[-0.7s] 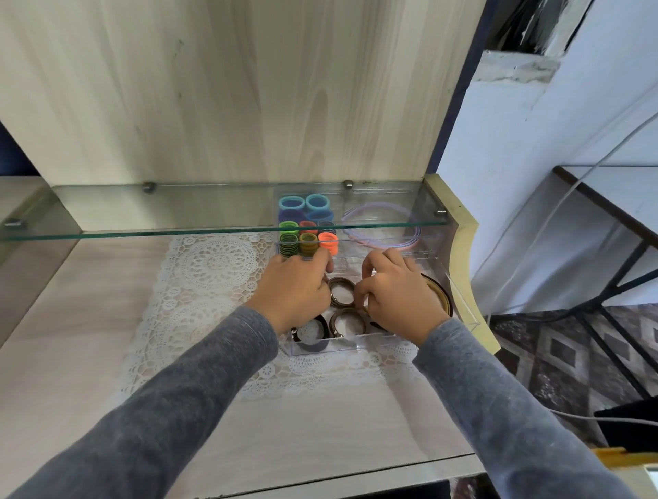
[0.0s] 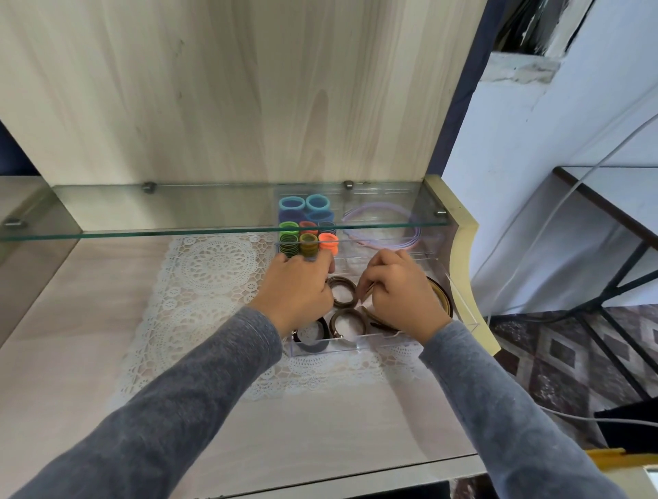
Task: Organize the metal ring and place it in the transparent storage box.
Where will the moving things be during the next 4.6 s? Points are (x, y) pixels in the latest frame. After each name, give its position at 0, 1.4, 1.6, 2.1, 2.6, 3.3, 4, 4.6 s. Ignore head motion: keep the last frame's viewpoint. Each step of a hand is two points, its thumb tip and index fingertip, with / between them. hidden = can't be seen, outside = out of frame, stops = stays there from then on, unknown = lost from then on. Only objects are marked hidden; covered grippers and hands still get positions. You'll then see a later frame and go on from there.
left hand: (323, 275)/(332, 262) (320, 278)/(330, 265) (301, 276)/(317, 262) (295, 312)/(303, 311) (306, 321)/(309, 327) (321, 348)/(284, 275) (309, 347)/(286, 290) (298, 339)/(279, 284)
right hand: (380, 286)/(358, 296) (371, 288)/(357, 274) (383, 285)/(364, 271) (384, 297)/(363, 308) (363, 313)/(346, 332) (436, 303)/(444, 286) (408, 346)/(447, 285) (414, 338)/(444, 285)

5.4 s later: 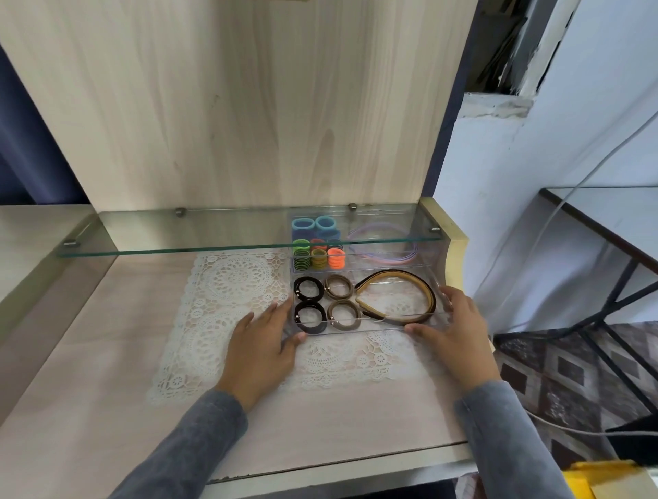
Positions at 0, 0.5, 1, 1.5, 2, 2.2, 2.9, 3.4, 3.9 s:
clear plastic drawer tray with metal rings and headbands: (366, 303) (363, 290) (360, 279) (357, 269) (356, 269) (358, 270) (364, 271) (363, 270) (362, 275)
left hand: (302, 327)/(291, 290) (298, 312)/(290, 316) (296, 299)/(284, 302) (292, 287)/(282, 291) (294, 281)/(287, 256) (297, 279)/(290, 243) (300, 279)/(301, 249) (298, 278)/(299, 251) (295, 306)/(292, 281)
right hand: (405, 327)/(438, 284) (403, 306)/(437, 278) (385, 302)/(426, 274) (392, 293)/(416, 267) (361, 283)/(410, 258) (338, 277)/(401, 248) (343, 276)/(407, 247) (345, 271)/(408, 249) (357, 299)/(373, 277)

